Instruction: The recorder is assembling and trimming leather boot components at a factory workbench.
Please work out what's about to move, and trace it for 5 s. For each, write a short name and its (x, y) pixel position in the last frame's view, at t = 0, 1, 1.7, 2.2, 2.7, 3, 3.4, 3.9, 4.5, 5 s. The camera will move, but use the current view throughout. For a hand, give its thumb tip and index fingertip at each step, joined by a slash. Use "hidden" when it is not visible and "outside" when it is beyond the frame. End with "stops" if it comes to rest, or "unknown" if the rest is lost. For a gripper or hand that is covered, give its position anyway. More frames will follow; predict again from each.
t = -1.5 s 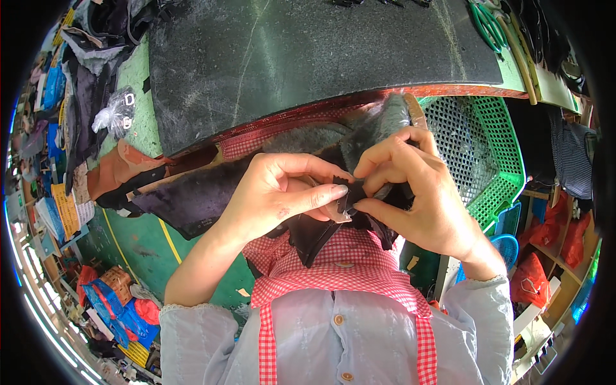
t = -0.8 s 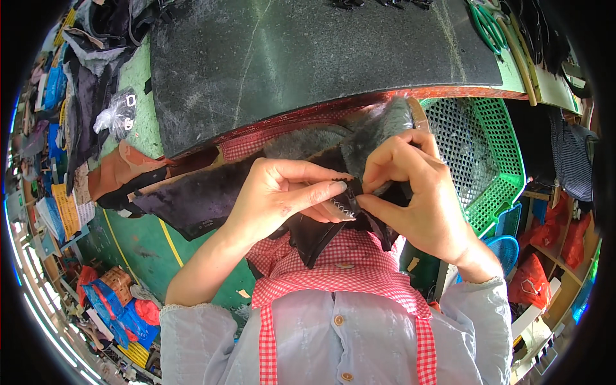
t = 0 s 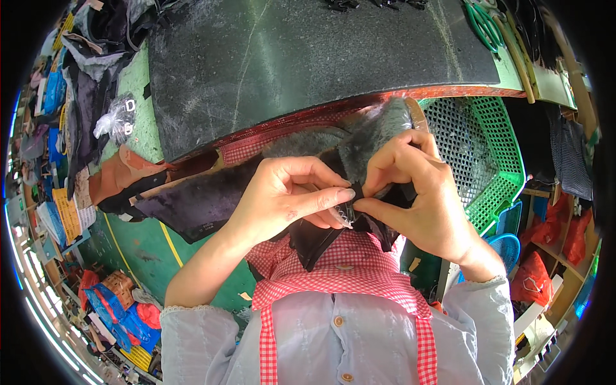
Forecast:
fur-lined black leather boot upper: (354, 173) (365, 168) (368, 166) (369, 165) (373, 164) (372, 164) (373, 166) (374, 168) (374, 166) (375, 172)
small black zipper slider: (357, 191) (371, 190) (376, 185) (376, 176) (381, 172) (380, 170) (385, 176) (387, 181) (389, 180) (383, 209)
left hand: (341, 191)/(344, 190) (355, 180)/(354, 189) (359, 176)/(358, 185) (363, 172)/(364, 182) (366, 172)/(368, 179) (368, 167)/(369, 176) (369, 171)/(372, 181) (368, 168)/(372, 181) (370, 169)/(375, 182) (377, 185)/(374, 191)
right hand: (369, 204)/(380, 182) (376, 201)/(384, 187) (381, 199)/(391, 183) (381, 194)/(397, 181) (382, 195)/(392, 177) (380, 193)/(392, 175) (387, 196)/(400, 181) (393, 192)/(398, 174) (392, 190)/(396, 179) (390, 209)/(394, 200)

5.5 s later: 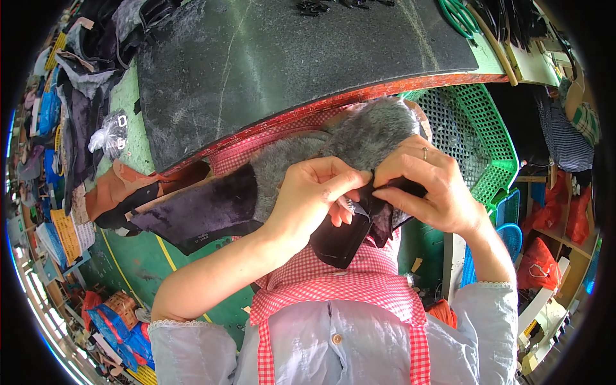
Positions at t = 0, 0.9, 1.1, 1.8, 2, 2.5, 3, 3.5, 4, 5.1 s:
fur-lined black leather boot upper: (360, 164) (359, 166) (360, 166) (360, 168) (361, 168) (356, 170) (355, 170) (362, 188) (353, 178) (344, 178)
green-handled scissors: (450, 6) (450, 6) (450, 6) (450, 6) (450, 6) (450, 6) (450, 6) (450, 6) (450, 6) (466, 13)
small black zipper slider: (373, 185) (375, 181) (373, 182) (371, 183) (374, 181) (365, 186) (359, 199) (366, 136) (315, 23) (315, 23)
left hand: (360, 174)/(359, 186) (364, 171)/(365, 180) (366, 172)/(366, 181) (364, 167)/(364, 178) (364, 168)/(364, 179) (353, 171)/(360, 179) (356, 183)/(362, 186) (350, 204)/(357, 183) (333, 194)/(336, 191) (321, 194)/(314, 202)
right hand: (384, 193)/(386, 182) (383, 191)/(393, 177) (382, 189)/(389, 175) (387, 193)/(384, 176) (391, 186)/(391, 172) (379, 189)/(377, 177) (376, 202)/(370, 192) (377, 135)/(381, 123) (361, 20)/(360, 7) (475, 37)/(483, 35)

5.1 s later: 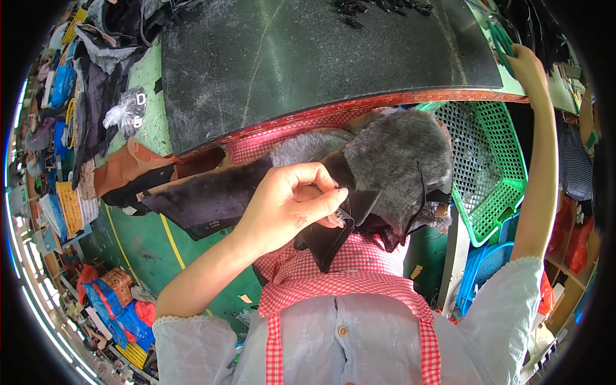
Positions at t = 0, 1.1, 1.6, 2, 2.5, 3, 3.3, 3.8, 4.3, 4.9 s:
green-handled scissors: (496, 31) (379, 254) (376, 250) (377, 248) (377, 249) (394, 238) (389, 257) stops
left hand: (343, 194)/(335, 201) (333, 180)/(336, 186) (334, 179)/(332, 190) (335, 184)/(335, 189) (332, 185)/(328, 197) (330, 183)/(329, 194) (335, 184)/(332, 194) (337, 183)/(333, 193) (334, 183)/(332, 194) (337, 187)/(340, 198)
right hand: (501, 56)/(510, 55) (406, 269)/(382, 292) (409, 266)/(376, 296) (415, 259)/(377, 298) (419, 253)/(379, 298) (387, 272)/(413, 252) (402, 283)/(395, 292) (419, 264)/(391, 299) (426, 259)/(386, 297) (429, 265)/(391, 299)

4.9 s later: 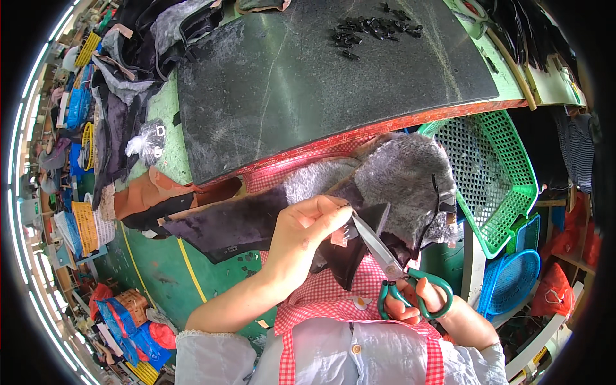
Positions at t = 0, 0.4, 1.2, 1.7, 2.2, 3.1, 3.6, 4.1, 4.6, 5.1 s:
green-handled scissors: (395, 272) (395, 273) (458, 33) (454, 23) stops
small black zipper slider: hidden hidden hidden (419, 20) (384, 189) (391, 212) (384, 218) (444, 193) (418, 211) (381, 222)
left hand: (344, 210)/(346, 221) (344, 212)/(349, 218) (341, 208)/(340, 217) (340, 206)/(341, 205) (359, 212)/(360, 205) (370, 216)/(366, 217) (373, 216)/(367, 218) (352, 209)/(350, 208) (358, 216)/(362, 205) (360, 221)/(364, 209)
right hand: (433, 277)/(401, 314) (424, 286)/(400, 314) (460, 51)/(481, 51) (425, 20)/(421, 14) (384, 191)/(380, 176) (398, 215)/(394, 204) (397, 219)/(398, 212) (444, 206)/(430, 191) (421, 217)/(418, 204) (391, 235)/(395, 223)

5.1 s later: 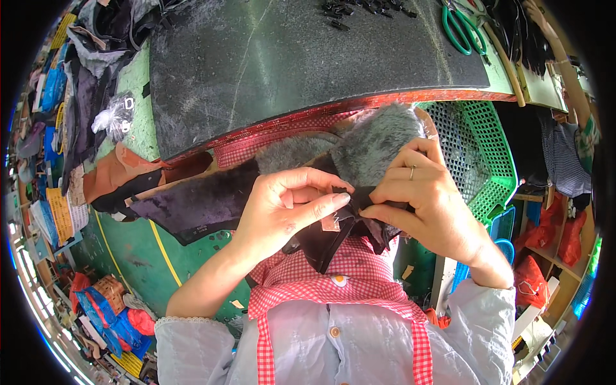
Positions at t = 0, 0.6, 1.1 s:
left hand: (341, 201)/(346, 188) (347, 211)/(350, 200) (352, 208)/(350, 201)

